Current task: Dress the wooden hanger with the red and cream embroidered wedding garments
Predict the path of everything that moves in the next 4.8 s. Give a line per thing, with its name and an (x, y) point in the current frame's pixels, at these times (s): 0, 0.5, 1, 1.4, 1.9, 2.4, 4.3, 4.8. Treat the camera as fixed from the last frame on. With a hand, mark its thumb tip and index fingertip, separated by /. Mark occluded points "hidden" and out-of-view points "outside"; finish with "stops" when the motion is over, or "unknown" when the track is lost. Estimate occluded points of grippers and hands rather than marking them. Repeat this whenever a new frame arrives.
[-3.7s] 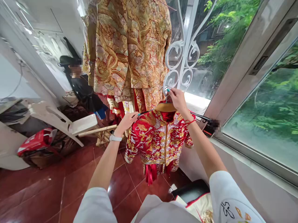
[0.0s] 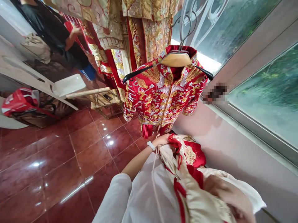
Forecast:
cream and red embroidered skirt: (186, 170) (176, 156) (169, 160) (175, 152) (169, 151) (172, 148) (156, 109) (154, 110)
left hand: (175, 142)/(179, 138) (160, 147)/(169, 140) (146, 148)/(152, 146) (149, 148)/(153, 144) (144, 157)/(151, 154) (139, 139)/(140, 139) (113, 71)/(124, 74) (112, 82)/(124, 81)

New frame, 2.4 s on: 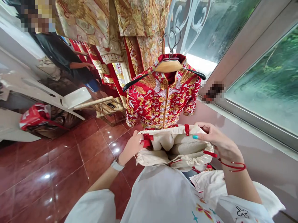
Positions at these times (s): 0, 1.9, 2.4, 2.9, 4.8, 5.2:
cream and red embroidered skirt: (173, 147) (156, 109) (155, 110) (159, 108) (154, 114) (149, 116)
left hand: (141, 142)/(142, 142) (115, 81)/(124, 83) (114, 90)/(125, 89) (124, 68)/(131, 72) (152, 82)/(155, 75) (150, 82)/(154, 75)
right hand: (192, 138)/(195, 137) (195, 85)/(198, 73) (197, 84)/(205, 69) (200, 88)/(205, 72) unknown

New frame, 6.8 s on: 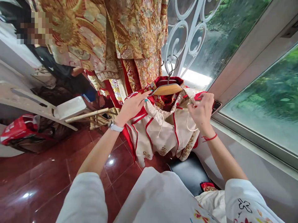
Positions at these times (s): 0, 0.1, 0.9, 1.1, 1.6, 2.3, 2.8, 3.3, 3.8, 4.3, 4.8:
left hand: (145, 100)/(148, 93) (145, 100)/(144, 94) (131, 108)/(134, 104) (148, 136)/(150, 133) (168, 147)/(167, 145) (164, 149)/(165, 153) (164, 148)/(166, 151) (166, 145)/(169, 148) (164, 149)/(167, 152) (163, 135)/(160, 132) (161, 118)/(163, 114)
right hand: (192, 106)/(191, 102) (195, 106)/(197, 105) (181, 125)/(183, 125) (169, 132)/(174, 131) (173, 148)/(170, 148) (165, 151)/(165, 148) (169, 148)/(165, 146) (173, 131)/(170, 131) (167, 84)/(173, 87) (176, 114)/(168, 114) (168, 105)/(161, 108)

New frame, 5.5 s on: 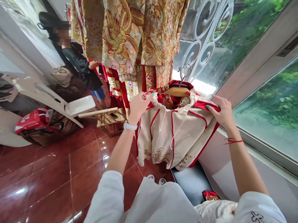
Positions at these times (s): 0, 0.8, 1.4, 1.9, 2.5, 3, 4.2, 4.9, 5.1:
left hand: (153, 99)/(148, 104) (167, 86)/(165, 92) (157, 97)/(155, 93) (155, 101)/(154, 98) (174, 118)/(175, 117) (175, 124)/(176, 126) (176, 122)/(176, 124) (175, 121)/(171, 120) (175, 120)/(174, 119)
right hand: (207, 108)/(208, 100) (209, 111)/(205, 106) (204, 116)/(206, 120) (193, 117)/(191, 115) (180, 117)/(179, 118) (178, 120)/(177, 119) (175, 117)/(176, 118) stops

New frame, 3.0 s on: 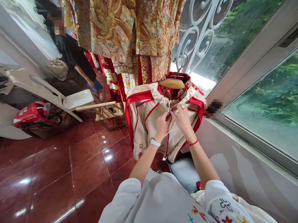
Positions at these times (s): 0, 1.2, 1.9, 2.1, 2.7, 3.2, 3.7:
left hand: (170, 116)/(171, 119) (171, 115)/(171, 117) (170, 113)/(167, 113) stops
right hand: (173, 112)/(172, 111) (170, 110)/(171, 111) (170, 109)/(171, 111) (171, 109)/(171, 111) (173, 110)/(171, 111) (176, 102)/(174, 103) (174, 98)/(173, 100)

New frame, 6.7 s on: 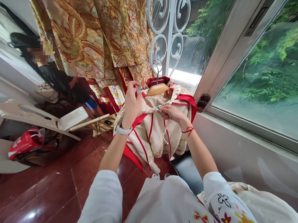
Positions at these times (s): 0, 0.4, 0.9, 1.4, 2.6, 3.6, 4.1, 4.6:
left hand: (139, 88)/(138, 83) (137, 103)/(135, 98) (135, 105)/(130, 104) (165, 134)/(165, 143) (137, 128)/(144, 123) (84, 121)/(83, 119) (141, 122)/(137, 114) (141, 109)/(139, 114)
right hand: (154, 109)/(162, 113) (154, 115)/(159, 117) (158, 113)/(164, 114) (150, 103)/(153, 106) (155, 111)/(151, 114) (180, 106)/(174, 109) (168, 107)/(170, 105) (175, 101)/(173, 101)

